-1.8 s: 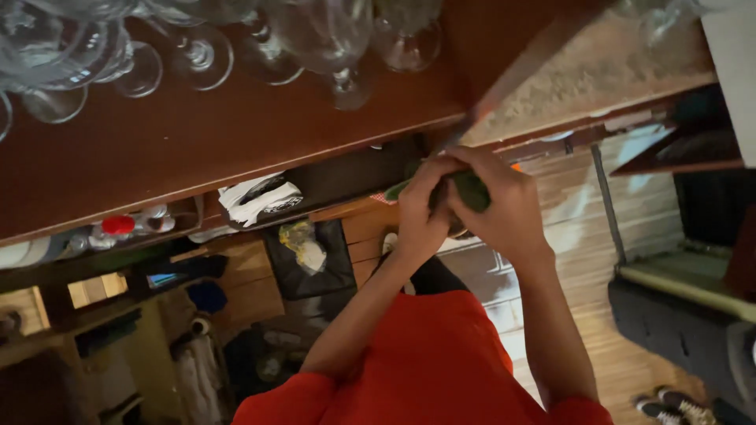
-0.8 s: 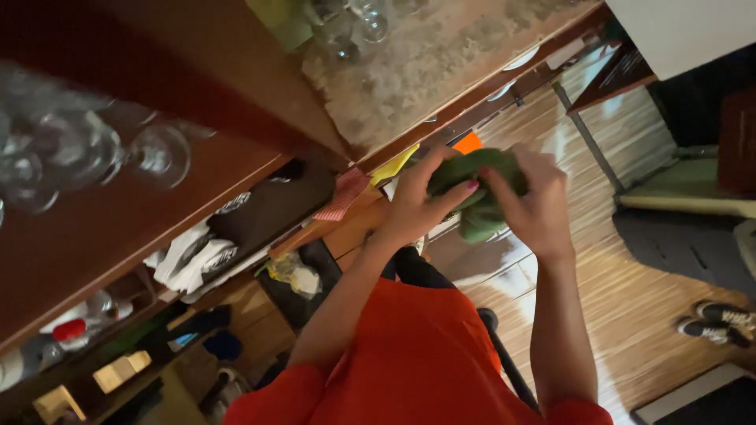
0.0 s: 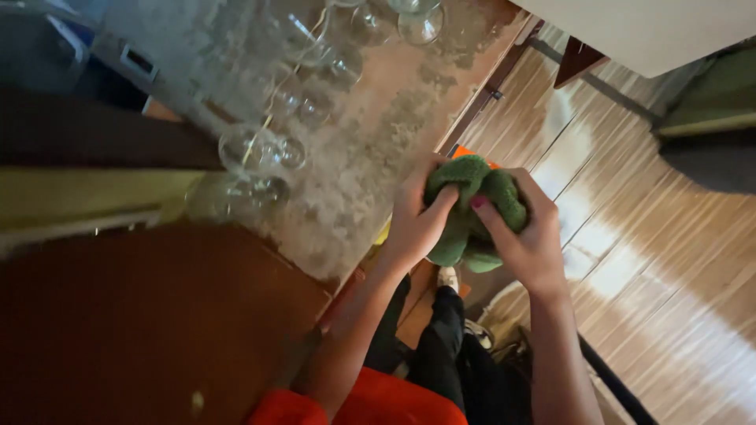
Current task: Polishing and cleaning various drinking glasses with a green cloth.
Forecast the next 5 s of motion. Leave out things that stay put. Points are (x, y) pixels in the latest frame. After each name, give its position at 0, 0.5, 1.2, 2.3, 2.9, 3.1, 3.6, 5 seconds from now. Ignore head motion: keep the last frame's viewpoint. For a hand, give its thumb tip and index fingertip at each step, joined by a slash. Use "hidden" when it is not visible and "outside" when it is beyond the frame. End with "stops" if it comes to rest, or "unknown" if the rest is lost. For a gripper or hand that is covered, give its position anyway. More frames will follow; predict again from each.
green cloth: (475, 213) (470, 140) (437, 126) (454, 110) (487, 125) (516, 149) (496, 269) outside
fluted sundae glass: (417, 14) (417, 14) (417, 14) (441, 2) (477, 36) (498, 76) (442, 239) outside
left hand: (454, 186)/(455, 169) (458, 144)/(456, 114) (435, 86)/(434, 51) (437, 82)/(437, 60) (467, 120)/(436, 54) (500, 144)/(455, 64) (478, 248)/(430, 172) outside
right hand: (479, 203)/(489, 181) (487, 150)/(497, 113) (439, 98)/(453, 59) (443, 82)/(445, 66) (475, 130)/(476, 102) (495, 167)/(496, 133) (482, 252)/(483, 225) (237, 408)/(220, 408)

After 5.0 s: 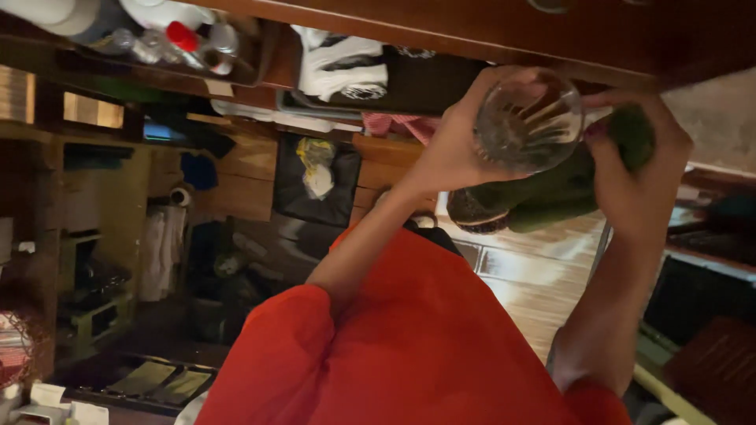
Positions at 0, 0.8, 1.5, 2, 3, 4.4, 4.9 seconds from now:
green cloth: (573, 177) (396, 100) (368, 75) (377, 72) (377, 63) (396, 70) (371, 121)
fluted sundae glass: (526, 122) (389, 110) (354, 112) (336, 116) (344, 114) (333, 121) (338, 102)
left hand: (534, 170)/(529, 72) (414, 145)/(375, 69) (381, 139)/(337, 76) (370, 128)/(328, 72) (384, 149)/(347, 61) (386, 138)/(348, 75) (372, 120)/(314, 65)
right hand: (600, 133)/(600, 117) (391, 136)/(387, 115) (362, 139)/(351, 112) (355, 148)/(362, 134) (372, 126)/(361, 111) (376, 144)/(388, 147) (380, 110)/(382, 104)

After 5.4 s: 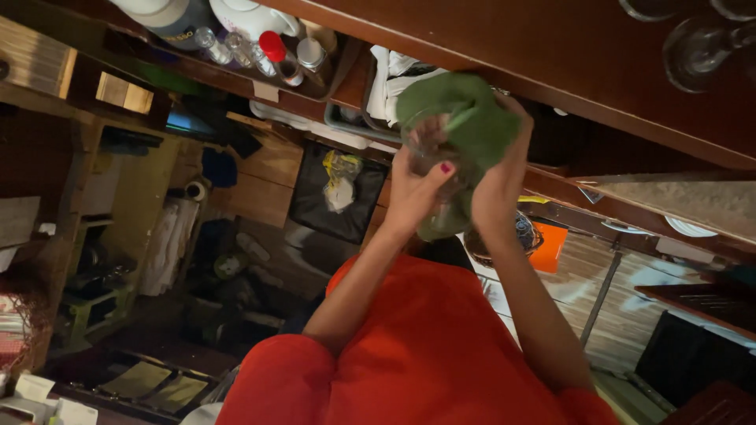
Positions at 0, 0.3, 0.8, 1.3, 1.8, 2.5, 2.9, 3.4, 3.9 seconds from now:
green cloth: (463, 132) (483, 129) (510, 130) (522, 128) (538, 156) (535, 174) (545, 168) (517, 150) (487, 163)
fluted sundae glass: (439, 159) (459, 156) (476, 146) (486, 148) (506, 153) (498, 146) (509, 151) (487, 124) (482, 102)
left hand: (451, 163)/(440, 122) (474, 163)/(448, 120) (492, 170)/(466, 118) (515, 173)/(469, 125) (526, 187)/(497, 126) (506, 170)/(470, 117) (512, 177)/(479, 123) (508, 158)/(455, 95) (496, 135)/(458, 71)
right hand: (508, 136)/(505, 101) (528, 138)/(525, 113) (521, 152)/(530, 131) (524, 169)/(536, 142) (541, 173)/(578, 129) (513, 181)/(526, 157) (531, 174)/(559, 155) (521, 153)/(532, 126) (453, 178)/(511, 124)

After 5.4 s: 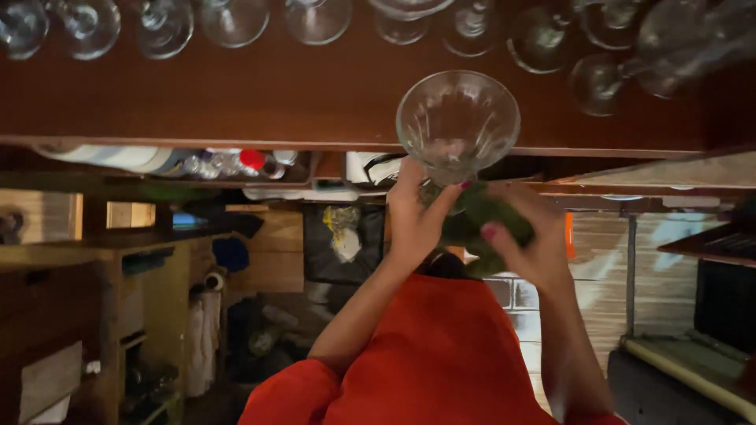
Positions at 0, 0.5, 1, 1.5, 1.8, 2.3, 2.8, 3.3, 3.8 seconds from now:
green cloth: (487, 224) (564, 207) (560, 172) (544, 170) (537, 162) (505, 165) (521, 171) (591, 194) (541, 177)
fluted sundae glass: (456, 132) (569, 114) (561, 98) (543, 91) (533, 87) (507, 69) (524, 66) (485, 41) (485, 41)
left hand: (458, 183)/(444, 148) (546, 173)/(538, 131) (551, 131)/(545, 93) (533, 127)/(517, 90) (512, 131)/(495, 103) (485, 124)/(470, 115) (505, 142)/(517, 127) (571, 169)/(587, 154) (514, 152)/(519, 125)
right hand: (490, 225)/(490, 196) (552, 178)/(566, 147) (555, 148)/(570, 114) (538, 145)/(554, 115) (524, 148)/(544, 111) (498, 145)/(510, 110) (519, 155)/(528, 123) (577, 181)/(591, 151) (527, 157)/(530, 118)

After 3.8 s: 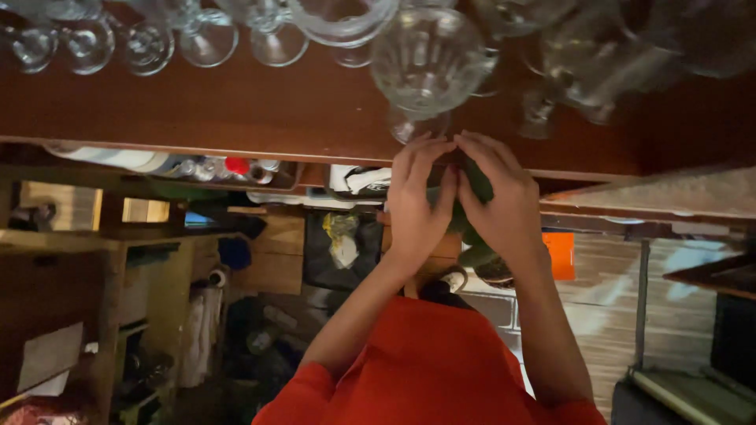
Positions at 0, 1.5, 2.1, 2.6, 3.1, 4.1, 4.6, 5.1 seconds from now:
green cloth: (472, 195) (638, 296) (692, 239) (649, 174) (612, 153) (596, 152) (625, 199) (679, 247)
smooth clear drinking glass: hidden (593, 88) (593, 88) (593, 88) (593, 88) (600, 109) (628, 159) (658, 202)
left hand: (449, 169)/(449, 144) (634, 266)/(646, 262) (684, 214)/(684, 207) (638, 155)/(640, 145) (598, 135)/(599, 110) (599, 129)/(576, 100) (632, 183)/(623, 136) (664, 229)/(659, 176)
right hand: (461, 175)/(461, 138) (639, 275)/(659, 257) (691, 219)/(708, 201) (649, 161)/(658, 147) (599, 137)/(616, 107) (591, 137)/(597, 124) (622, 187)/(633, 172) (683, 227)/(723, 196)

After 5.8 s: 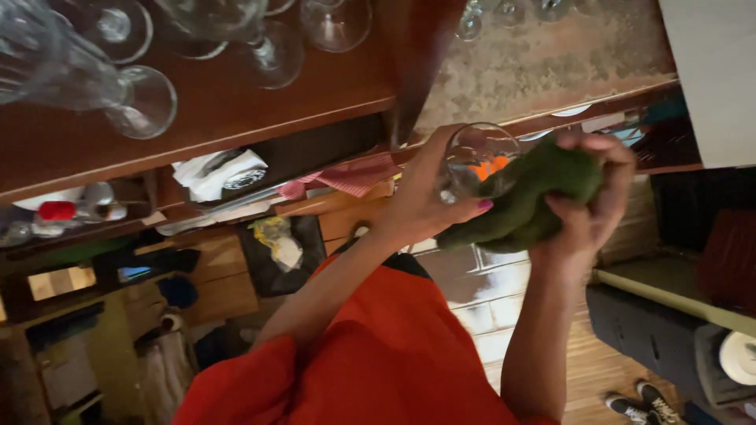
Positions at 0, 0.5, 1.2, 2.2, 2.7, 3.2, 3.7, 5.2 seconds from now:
green cloth: (537, 195) (483, 200) (508, 207) (519, 160) (507, 129) (469, 100) (440, 96) (454, 97)
smooth clear drinking glass: (478, 163) (465, 172) (478, 182) (510, 147) (502, 103) (461, 73) (426, 62) (431, 73)
left hand: (488, 203)/(474, 129) (479, 211)/(462, 143) (492, 221)/(478, 151) (522, 197)/(489, 121) (510, 151)/(487, 93) (476, 118)/(447, 76) (450, 100)/(409, 66) (460, 103)/(421, 63)
right hand: (550, 198)/(576, 152) (516, 168)/(516, 134) (531, 189)/(548, 152) (545, 155)/(549, 124) (534, 128)/(537, 97) (489, 95)/(484, 66) (455, 87)/(448, 58) (471, 96)/(471, 78)

